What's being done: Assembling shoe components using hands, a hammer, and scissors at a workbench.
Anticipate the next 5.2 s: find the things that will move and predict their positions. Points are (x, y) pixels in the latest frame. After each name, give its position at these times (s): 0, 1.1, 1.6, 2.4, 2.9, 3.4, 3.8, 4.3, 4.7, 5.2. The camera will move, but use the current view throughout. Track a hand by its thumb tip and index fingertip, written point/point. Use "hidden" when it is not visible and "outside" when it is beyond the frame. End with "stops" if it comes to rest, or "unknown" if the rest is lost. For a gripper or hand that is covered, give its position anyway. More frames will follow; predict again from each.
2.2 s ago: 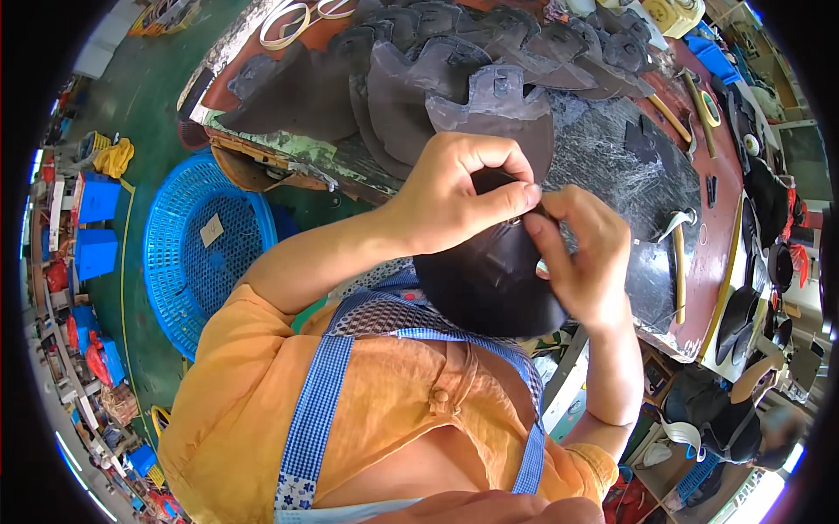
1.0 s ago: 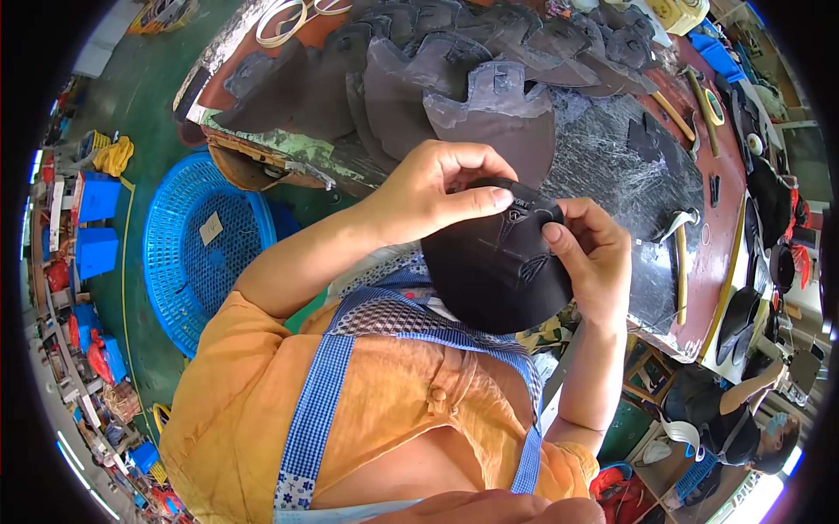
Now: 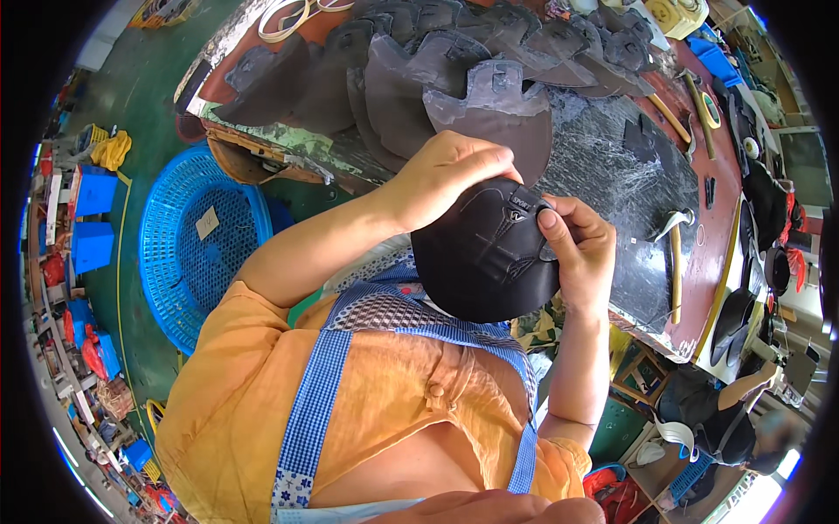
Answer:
steel cobbler hammer with wooden handle: (675, 237) (675, 237) (675, 237) (675, 237) (675, 237) (674, 233) (626, 84) (677, 98) (589, 254) (584, 214)
dark brown shoe upper piece: (496, 121) (496, 121) (496, 121) (496, 121) (497, 130) (432, 91) (424, 99) stops
dark brown shoe upper piece: hidden hidden hidden hidden hidden hidden (513, 46) (548, 200) (503, 252) (499, 237)
left hand: (507, 153)/(517, 189) (531, 225)/(524, 203) (538, 201)/(531, 176) (451, 62)/(467, 23) (488, 100)/(490, 48) (437, 47)/(458, 18) (500, 18)/(527, 8) (596, 139)/(616, 137) (511, 187)/(532, 182) (504, 196)/(519, 191)
right hand: (537, 214)/(534, 204) (552, 211)/(553, 210) (533, 215)/(537, 204) (754, 268)/(759, 261) (707, 208)/(707, 198) (673, 257)/(681, 233) (616, 84)/(603, 84) (653, 101)/(647, 94) (568, 256)/(577, 234) (567, 219)/(571, 209)

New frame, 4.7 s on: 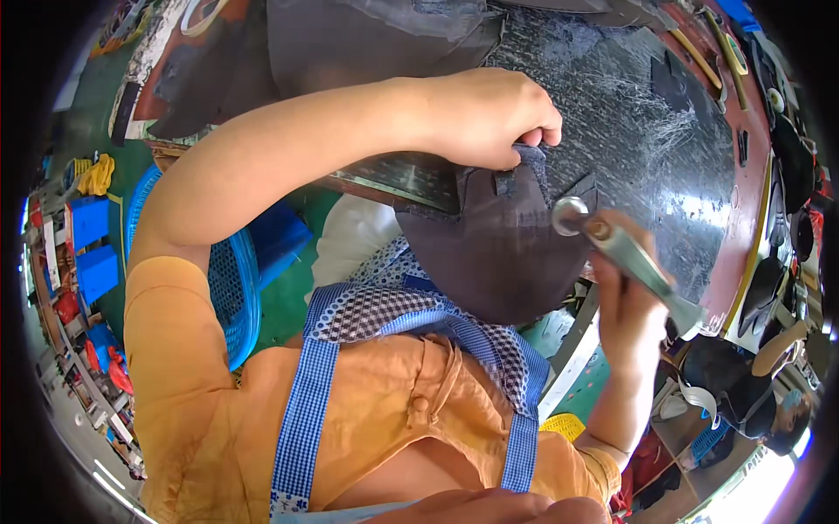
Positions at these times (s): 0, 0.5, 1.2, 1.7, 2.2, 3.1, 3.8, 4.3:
steel cobbler hammer with wooden handle: (623, 255) (615, 192) (607, 174) (594, 173) (610, 145) (579, 168) (562, 168) (566, 147)
dark brown shoe upper piece: (505, 242) (496, 227) (499, 228) (506, 232) (503, 228) (493, 231) stops
left hand: (508, 153)/(536, 143) (499, 168)/(520, 159) (498, 168)/(509, 154) (495, 176)/(502, 157) (482, 178)/(492, 166) (478, 182)/(486, 161) (474, 185)/(477, 171) (464, 189)/(459, 176)
right hand: (592, 250)/(604, 219) (588, 195)/(594, 181) (572, 182)/(585, 178) (568, 172)/(584, 175) (558, 163)/(565, 153) (548, 181)/(556, 174) (544, 177)/(541, 165) (530, 173)/(528, 157)

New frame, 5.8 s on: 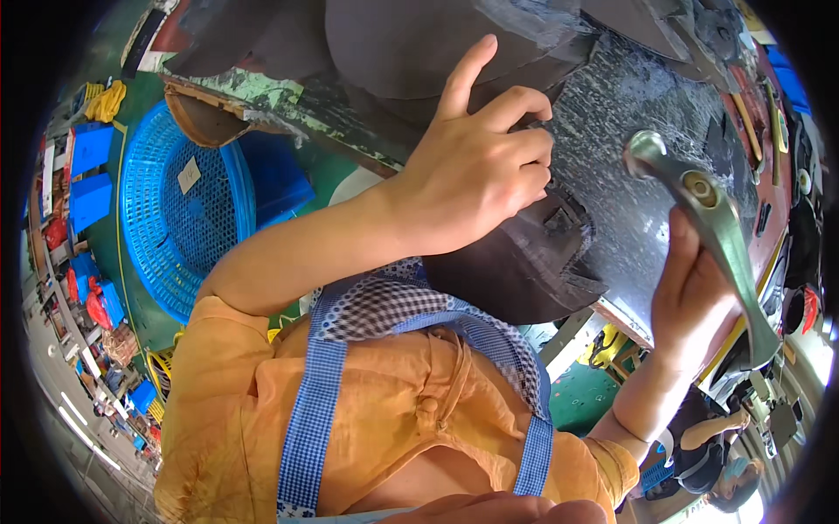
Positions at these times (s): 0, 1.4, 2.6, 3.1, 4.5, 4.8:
steel cobbler hammer with wooden handle: (708, 216) (651, 215) (716, 64) (789, 183) (646, 251) (645, 245)
dark brown shoe upper piece: (518, 259) (521, 257) (441, 8) stops
dark brown shoe upper piece: hidden hidden (622, 3) (532, 315) (535, 262) (532, 257)
left hand: (530, 189)/(526, 182) (529, 198)/(520, 192) outside (585, 241)/(609, 233) (563, 204)/(572, 197) (553, 202)/(571, 185)
right hand: (665, 202)/(675, 198) (612, 195)/(628, 204) (702, 53)/(704, 62) (778, 168)/(774, 159) (616, 233)/(632, 227) (607, 228)/(622, 223)

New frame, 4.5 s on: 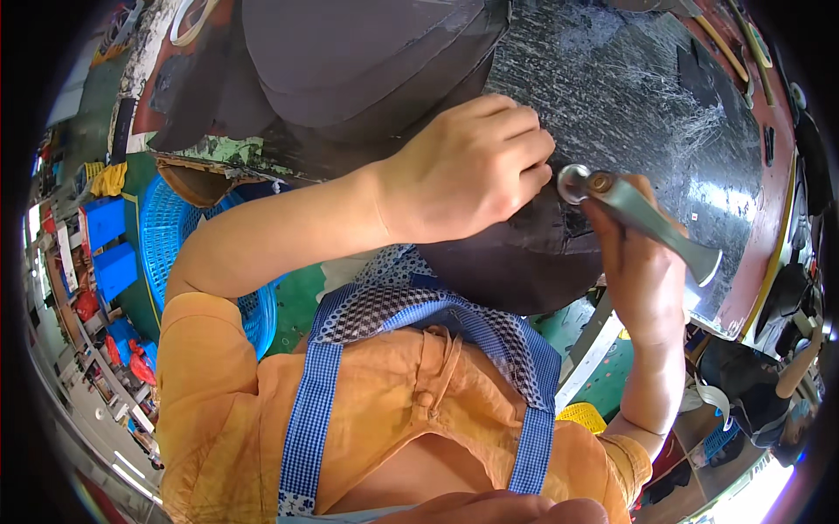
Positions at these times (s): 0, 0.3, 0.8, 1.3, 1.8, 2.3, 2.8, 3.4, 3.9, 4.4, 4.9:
steel cobbler hammer with wooden handle: (629, 210) (627, 203) (618, 198) (610, 189) (601, 191) (603, 185) (593, 183) (592, 185) (582, 192) (597, 186) (603, 179)
left hand: (529, 183)/(537, 173) (517, 183)/(531, 160) (503, 186)/(518, 166) (498, 188)/(504, 170) (485, 196)/(493, 179) (498, 188)/(500, 180) (490, 192)/(494, 175) (486, 198)/(486, 178) (486, 205)/(481, 183) (497, 187)/(491, 169) (495, 190)/(494, 172)
right hand: (592, 198)/(607, 187) (580, 195)/(595, 186) (575, 191)/(589, 184) (564, 186)/(576, 173) (555, 191)/(562, 172) (559, 186)/(560, 169) (549, 187)/(558, 171) (540, 186)/(539, 161) (541, 187)/(540, 163) (546, 180)/(566, 170) (550, 163)/(572, 161)

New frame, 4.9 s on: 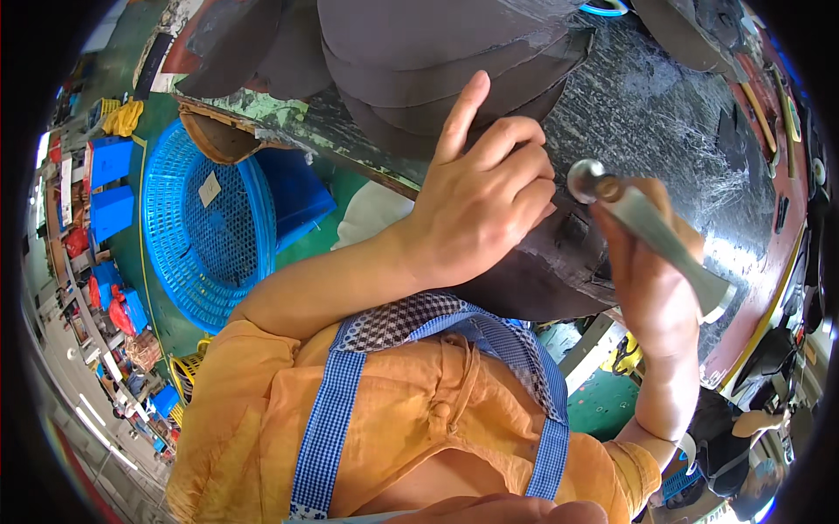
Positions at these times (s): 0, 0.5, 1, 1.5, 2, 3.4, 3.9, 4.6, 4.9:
steel cobbler hammer with wooden handle: (642, 223) (649, 221) (650, 233) (712, 242) (711, 243) (667, 255) (666, 251) (679, 234) (663, 232)
dark brown shoe upper piece: (537, 266) (538, 265) (536, 263) (473, 32) stops
dark brown shoe upper piece: (684, 33) (684, 33) (684, 33) (684, 33) (687, 71) (539, 255) stops
right hand: (597, 197)/(618, 200) (601, 197)/(623, 197) (596, 211)/(614, 205) (693, 233)/(698, 228) (691, 229)/(697, 227) (633, 238)/(646, 241) (638, 233)/(649, 227) (637, 218)/(651, 215) (628, 210)/(643, 213)

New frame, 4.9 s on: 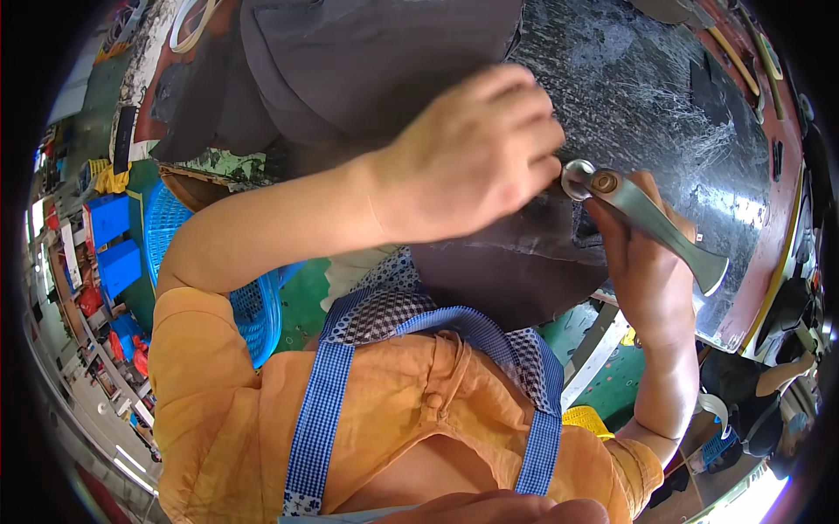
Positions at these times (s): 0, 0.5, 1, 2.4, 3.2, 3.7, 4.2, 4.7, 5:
steel cobbler hammer with wooden handle: (637, 212) (634, 205) (642, 183) (585, 183) (579, 185) (604, 187) (593, 190) (718, 220) (719, 191)
dark brown shoe upper piece: (511, 259) (514, 261) (518, 259) (511, 257) (510, 256) (519, 254) (513, 257) (440, 64) (394, 33)
dark brown shoe upper piece: (187, 107) (187, 107) (187, 107) (187, 107) (187, 107) (187, 107) (187, 107) (187, 107) (226, 78)
left hand: (523, 179)/(539, 161) (519, 184)/(529, 166) (508, 185)/(518, 169) (490, 193)/(485, 176) (479, 193)/(470, 166) (487, 204)/(479, 192) (480, 201)/(449, 195) (344, 10)/outside outside
right hand: (595, 196)/(611, 195) (592, 183)/(610, 182) (586, 175)/(601, 171) (538, 177)/(551, 164) (534, 186)/(532, 163) (544, 175)/(566, 170) (537, 179)/(547, 168) (716, 204)/(722, 193) (720, 189)/(727, 183)

